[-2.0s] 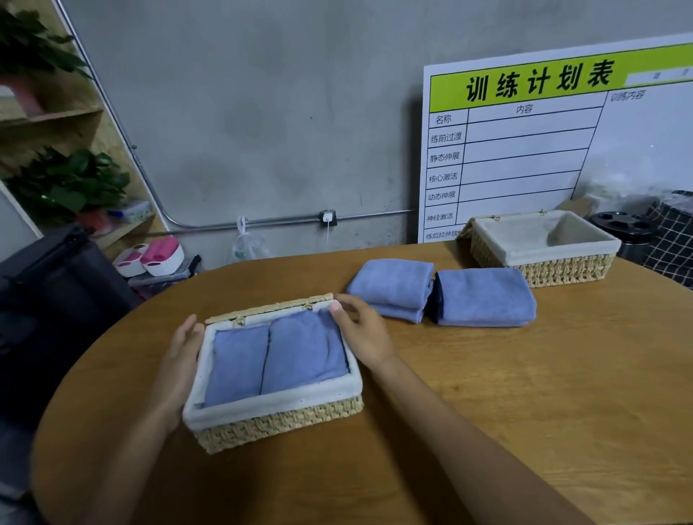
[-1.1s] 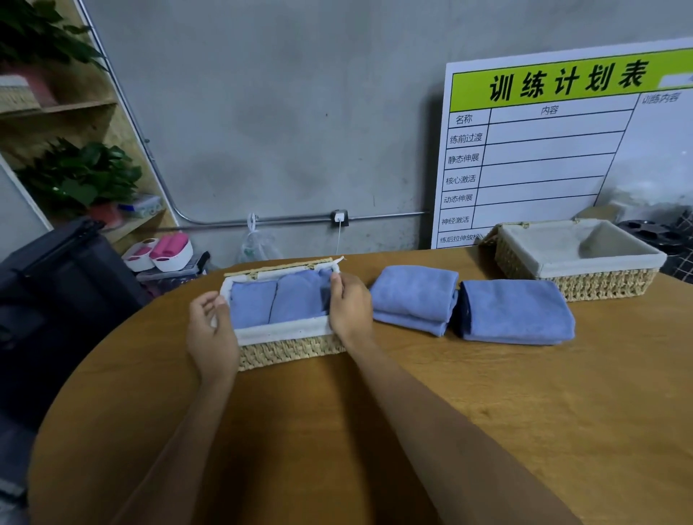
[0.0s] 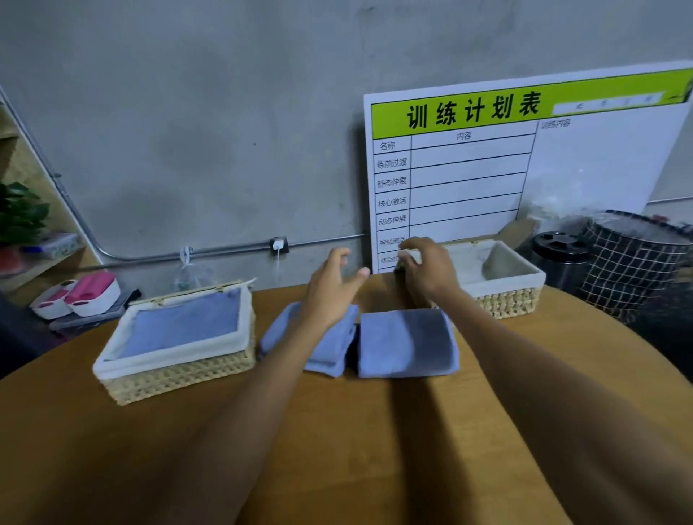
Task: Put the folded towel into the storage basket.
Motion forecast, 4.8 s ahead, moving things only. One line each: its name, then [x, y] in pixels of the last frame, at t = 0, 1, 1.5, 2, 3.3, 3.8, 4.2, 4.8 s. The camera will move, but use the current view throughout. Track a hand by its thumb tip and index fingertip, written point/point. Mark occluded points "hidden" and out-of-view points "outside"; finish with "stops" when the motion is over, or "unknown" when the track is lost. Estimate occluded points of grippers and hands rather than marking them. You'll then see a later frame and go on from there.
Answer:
wicker basket with lid and white liner: [485, 279] [444, 227] [271, 318] [248, 493] outside outside outside [246, 513]
left hand: [365, 270]/[349, 254] [434, 256]/[389, 203] [219, 408]/[143, 295] outside/[78, 522] outside outside outside outside
right hand: [402, 254]/[402, 252] [508, 193]/[503, 193] [333, 290]/[346, 271] outside/[318, 505] outside outside outside outside/[304, 509]

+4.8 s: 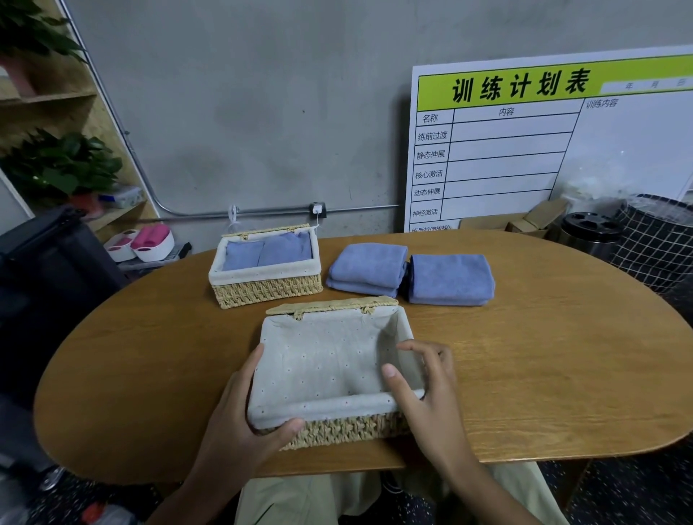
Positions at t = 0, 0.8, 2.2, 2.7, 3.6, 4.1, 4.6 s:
folded blue towel: [368, 263] [366, 263] [319, 271] [308, 351] [320, 368] stops
left hand: [305, 430]/[267, 344] [347, 268]/[354, 258] [297, 260]/[300, 231] [298, 359]/[295, 320] [301, 379]/[305, 341] [301, 383]/[307, 345] [314, 394]/[314, 350]
right hand: [387, 372]/[394, 350] [379, 258]/[381, 263] [336, 245]/[330, 245] [309, 337]/[324, 293] [340, 377]/[328, 346] [329, 388]/[330, 361] [336, 385]/[336, 365]

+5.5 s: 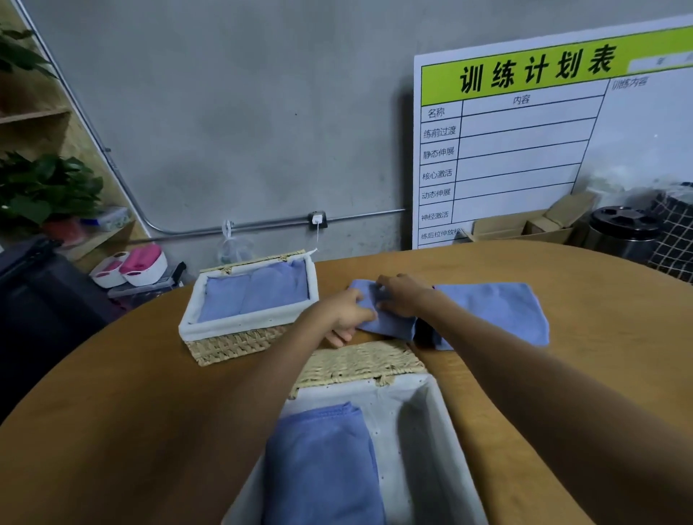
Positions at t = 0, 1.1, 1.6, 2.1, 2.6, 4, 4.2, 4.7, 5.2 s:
folded blue towel: [381, 310] [369, 337] [373, 372] [379, 427] [387, 439] [385, 459] [384, 461] [386, 456] [393, 459]
left hand: [375, 310]/[362, 292] [351, 334]/[348, 279] [361, 387]/[349, 313] [352, 424]/[353, 371] [363, 445]/[352, 403] [377, 502]/[375, 395] [376, 522]/[370, 403] [374, 510]/[374, 412] [377, 482]/[371, 416]
right hand: [377, 304]/[380, 283] [390, 311]/[392, 268] [400, 342]/[383, 323] [408, 405]/[414, 358] [411, 431]/[392, 395] [418, 487]/[399, 424] [418, 486]/[405, 423] [427, 500]/[419, 444] [422, 468]/[408, 417]

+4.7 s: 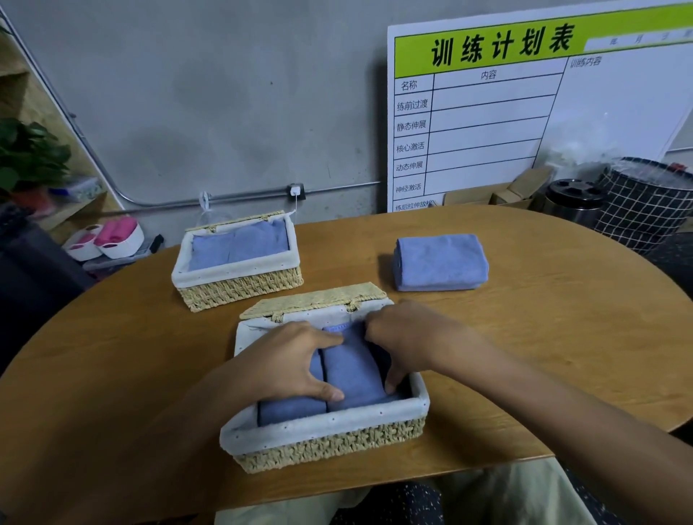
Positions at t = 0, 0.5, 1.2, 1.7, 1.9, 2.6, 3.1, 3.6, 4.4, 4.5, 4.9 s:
folded blue towel: [355, 366] [360, 363] [364, 378] stops
folded blue towel: [440, 260] [440, 260] [437, 258] [431, 253] [436, 252] [310, 287] [288, 357] [290, 368] stops
left hand: [344, 395]/[346, 332] [345, 368]/[342, 331] [444, 273]/[416, 283] [424, 231]/[400, 229] [432, 238]/[412, 207] [295, 277]/[308, 251] [284, 339]/[290, 309] [274, 368]/[282, 328] [290, 404]/[297, 341] [278, 411]/[287, 334] [279, 405]/[286, 330]
right hand: [385, 387]/[380, 352] [380, 362]/[371, 330] [428, 245]/[427, 234] [434, 238]/[437, 230] [438, 238]/[443, 229] [333, 270]/[354, 229] [311, 349]/[308, 298] [304, 371]/[298, 326] [316, 397]/[308, 339] [318, 400]/[310, 342] [314, 400]/[306, 329]

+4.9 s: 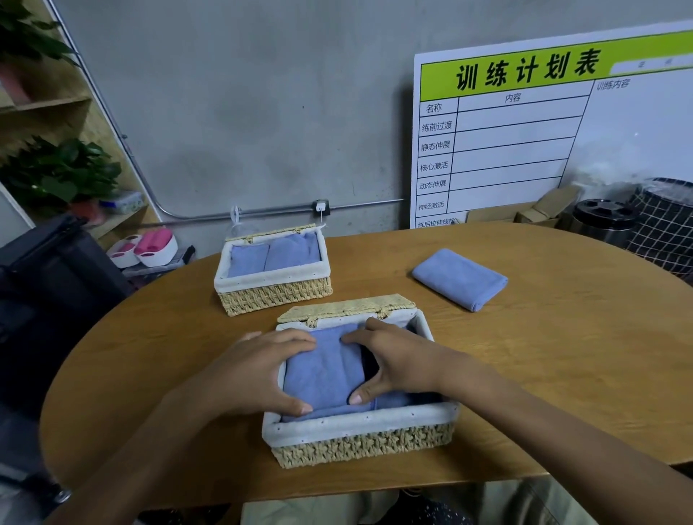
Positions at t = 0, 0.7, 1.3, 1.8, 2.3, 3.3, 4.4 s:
folded blue towel: [459, 278] [461, 276] [467, 281] [466, 249] [387, 308] [389, 356] [386, 367]
left hand: [315, 404]/[321, 335] [417, 272]/[423, 269] [466, 272]/[451, 250] [468, 246]/[466, 226] [375, 299]/[373, 272] [369, 355]/[367, 314] [377, 399]/[376, 329]
right hand: [348, 400]/[339, 334] [479, 264]/[476, 261] [474, 290]/[484, 284] [489, 248]/[492, 257] [408, 291]/[426, 287] [403, 353]/[392, 314] [401, 389]/[383, 337]

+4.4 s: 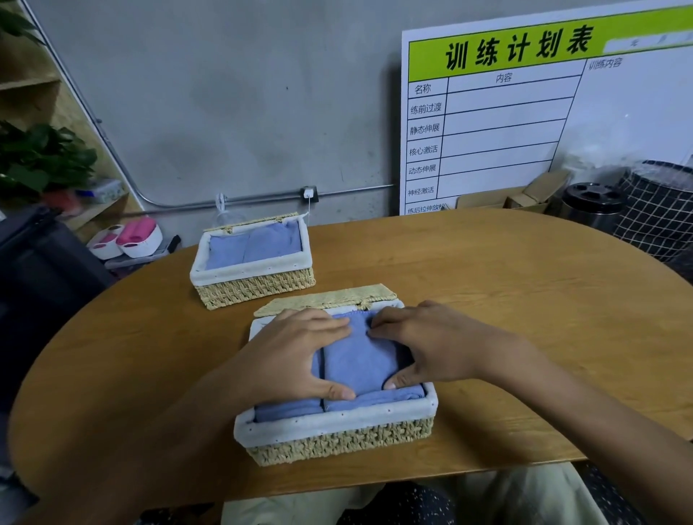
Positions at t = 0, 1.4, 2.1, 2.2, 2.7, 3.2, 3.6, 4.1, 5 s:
wicker basket with lid and white liner: [336, 383] [342, 377] [407, 314] [405, 303] [406, 294] [407, 293] [398, 257] [395, 233] [398, 232]
folded blue towel: [366, 360] [430, 283] [430, 283] [430, 283] [430, 283] hidden hidden hidden hidden
left hand: [353, 397]/[356, 322] [276, 307]/[267, 301] [341, 258]/[328, 244] [344, 248]/[330, 234] [305, 236]/[328, 233] [348, 281]/[341, 257] [352, 252]/[355, 235] [348, 231]/[353, 218] [197, 225]/[216, 242]
right hand: [379, 384]/[363, 331] [392, 283]/[386, 296] [448, 241]/[441, 255] [448, 238]/[440, 248] [484, 212]/[444, 231] [479, 269]/[453, 255] [450, 235]/[435, 229] [442, 212]/[428, 208] [297, 198]/[302, 206]

